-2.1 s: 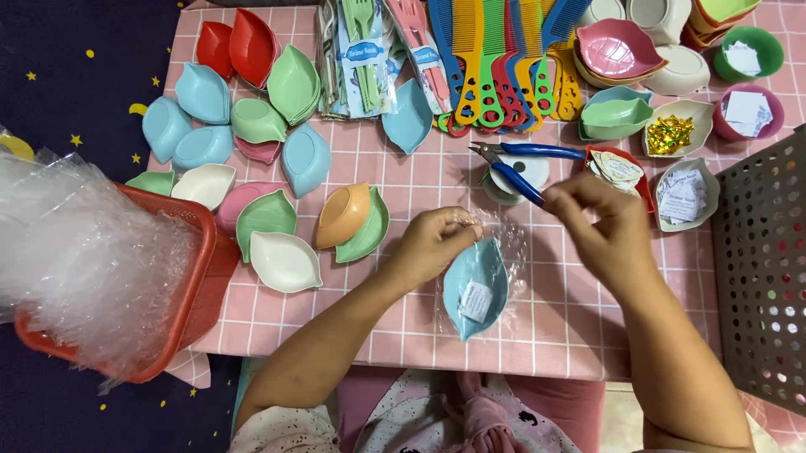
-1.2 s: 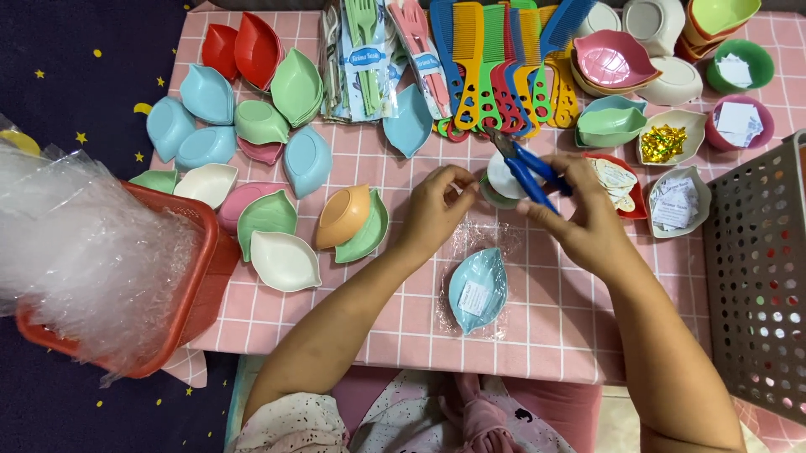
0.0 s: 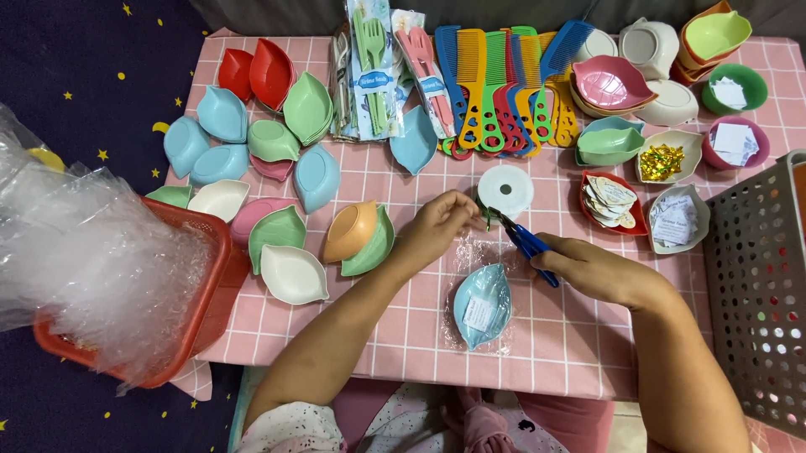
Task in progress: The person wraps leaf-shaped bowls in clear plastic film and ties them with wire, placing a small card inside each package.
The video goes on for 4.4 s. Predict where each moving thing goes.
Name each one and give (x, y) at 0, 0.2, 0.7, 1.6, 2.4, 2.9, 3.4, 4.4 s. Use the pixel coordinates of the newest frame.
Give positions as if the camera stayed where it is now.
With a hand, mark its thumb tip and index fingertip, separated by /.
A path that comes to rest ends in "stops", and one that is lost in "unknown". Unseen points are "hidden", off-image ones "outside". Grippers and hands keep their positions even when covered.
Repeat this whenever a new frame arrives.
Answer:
blue-handled wire cutters: (525, 242) (528, 239) (528, 243) (517, 244) (509, 238) (504, 242) stops
left hand: (470, 207)/(478, 214) (499, 221)/(482, 226) (490, 223)/(485, 223) (470, 222)/(477, 222) (471, 223)/(467, 229) (468, 224)/(460, 228) (466, 222)/(459, 225) (470, 221)/(465, 225)
right hand: (537, 259)/(534, 274) (537, 253)/(534, 272) (535, 256)/(538, 278) (518, 257)/(517, 275) (512, 253)/(520, 262) (503, 256)/(517, 256) (505, 256)/(506, 277) (502, 252)/(511, 263)

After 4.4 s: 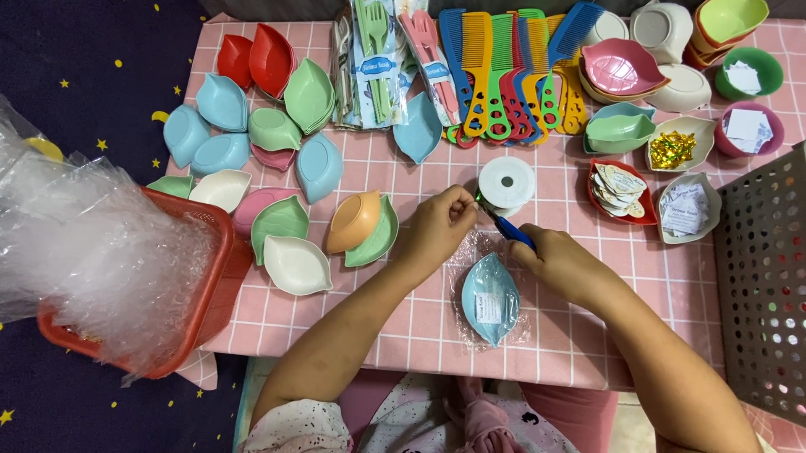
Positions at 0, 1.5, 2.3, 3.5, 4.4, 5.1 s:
blue leaf bowl with card in clear wrap: (490, 298) (490, 298) (490, 298) (481, 253) (470, 255) (470, 255)
blue-handled wire cutters: (509, 229) (515, 168) stops
short green wire tie: hidden hidden (491, 208) (509, 222) hidden (514, 235)
left hand: (476, 211)/(471, 215) (477, 203)/(478, 201) (487, 213)/(485, 203) (487, 232)/(486, 200) (481, 215)/(485, 208) (478, 216)/(490, 203)
right hand: (508, 242)/(517, 253) (506, 194)/(537, 144) (495, 214)/(499, 210) (523, 225)/(518, 224) (541, 207)/(538, 201) (524, 216)/(520, 202)

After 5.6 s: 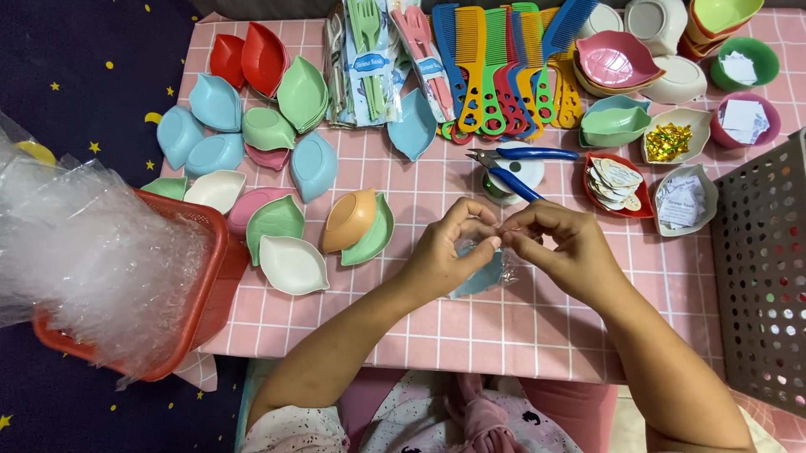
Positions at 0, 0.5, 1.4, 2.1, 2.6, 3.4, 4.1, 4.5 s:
blue leaf bowl with card in clear wrap: (479, 268) (484, 269) (504, 266) (502, 253) (495, 251) (512, 250) (507, 252) (501, 255)
left hand: (495, 244)/(495, 220) (493, 230)/(491, 221) (494, 239)/(491, 233) (492, 233)/(500, 217) (489, 224)/(485, 200) (485, 223)/(489, 211) (476, 218)/(479, 211) (478, 221)/(480, 213)
right hand: (506, 240)/(503, 233) (505, 245)/(499, 238) (505, 231)/(518, 232) (507, 220)/(504, 216) (507, 226)/(507, 222) (476, 256)/(515, 215) (475, 254)/(507, 218) (470, 256)/(485, 223)

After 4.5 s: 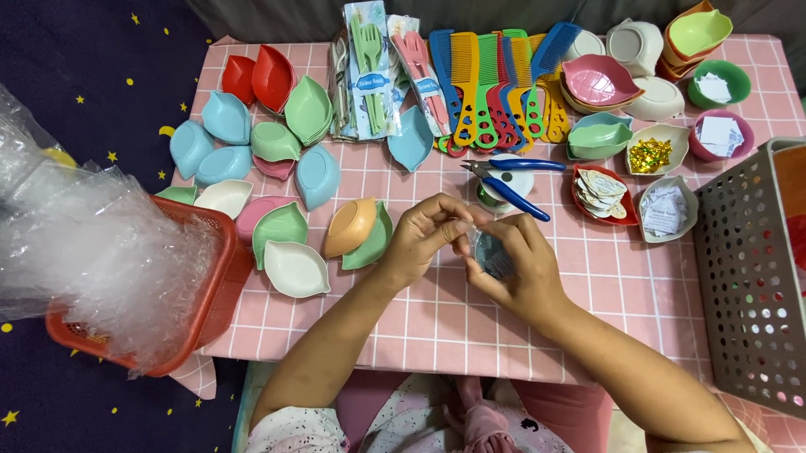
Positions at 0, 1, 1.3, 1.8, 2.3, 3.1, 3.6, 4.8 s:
blue leaf bowl with card in clear wrap: (492, 253) (488, 254) (484, 257) (458, 259) (458, 256) (459, 259) (476, 259) (474, 256)
short green wire tie: hidden hidden hidden (499, 235) (497, 236) (489, 239) (481, 242) hidden
left hand: (471, 223)/(474, 216) (463, 215)/(465, 211) (461, 216)/(463, 213) (439, 211)/(441, 208) (440, 210)/(442, 205) (448, 212)/(451, 206) (471, 224)/(472, 216) (479, 229)/(471, 219)
right hand: (465, 256)/(479, 225) (458, 261)/(493, 234) (459, 266)/(491, 245) (512, 240)/(510, 236) (517, 242)/(514, 242) (504, 232)/(500, 225) (481, 246)/(482, 242) (483, 232)/(482, 230)

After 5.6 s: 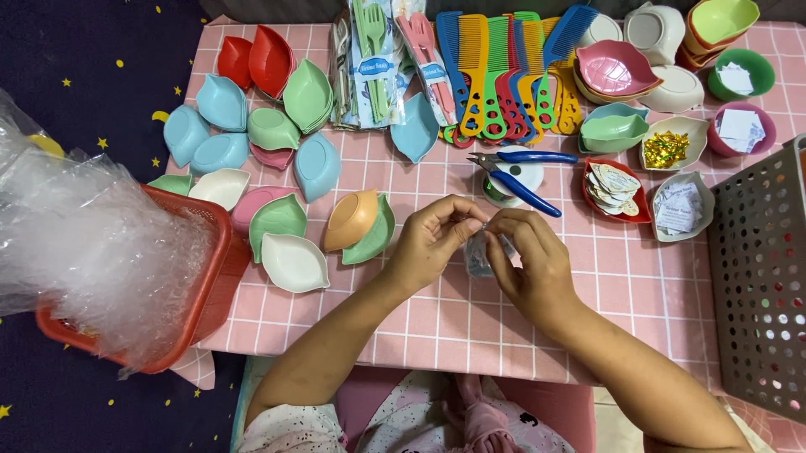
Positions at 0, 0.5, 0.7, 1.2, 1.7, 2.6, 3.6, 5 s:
blue leaf bowl with card in clear wrap: (485, 254) (488, 255) (481, 255) (483, 265) (478, 255) (482, 251) (486, 261) (504, 268)
left hand: (481, 219)/(486, 214) (484, 229)/(483, 223) (479, 230)/(485, 232) (489, 240)/(499, 236) (488, 232)/(474, 224) (489, 226)/(492, 220) (486, 229)/(491, 229) (495, 228)/(494, 219)
right hand: (489, 229)/(486, 228) (496, 227)/(495, 229) (493, 228)/(493, 228) (497, 237)/(480, 228) (498, 230)/(488, 224) (498, 229)/(492, 222) (501, 230)/(496, 229) (506, 227)/(496, 220)

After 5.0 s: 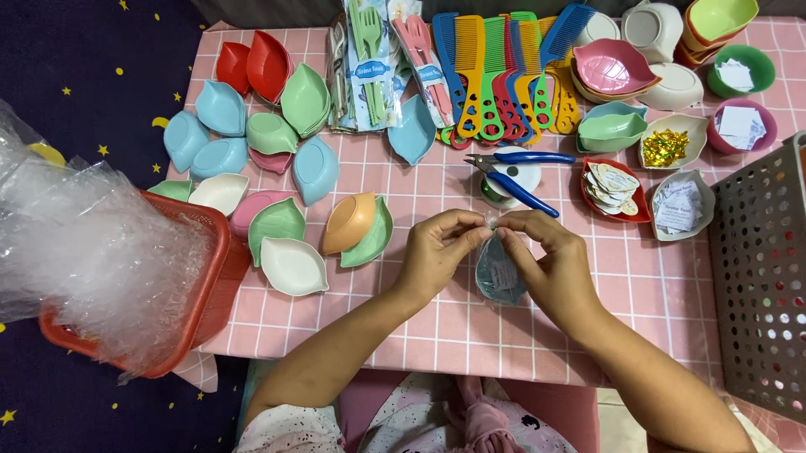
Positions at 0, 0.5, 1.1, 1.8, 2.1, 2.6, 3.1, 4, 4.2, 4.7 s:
blue leaf bowl with card in clear wrap: (500, 269) (491, 272) (483, 272) (483, 275) (481, 280) (477, 273) (477, 279) (443, 238) stops
left hand: (491, 229)/(489, 221) (488, 231)/(484, 222) (495, 234)/(496, 225) (501, 247)/(502, 234) (506, 239)/(505, 226) (502, 244)/(504, 234) (501, 245)/(504, 248) (414, 186)/(419, 200) (416, 196)/(423, 208) (416, 197)/(419, 213)
right hand: (501, 228)/(491, 222) (491, 234)/(482, 232) (480, 234)/(491, 222) (493, 221)/(495, 231) (497, 219)/(499, 223) (490, 224)/(491, 229) (493, 228)/(496, 237) (493, 229)/(481, 250) (485, 232)/(472, 257) (482, 230)/(486, 225)

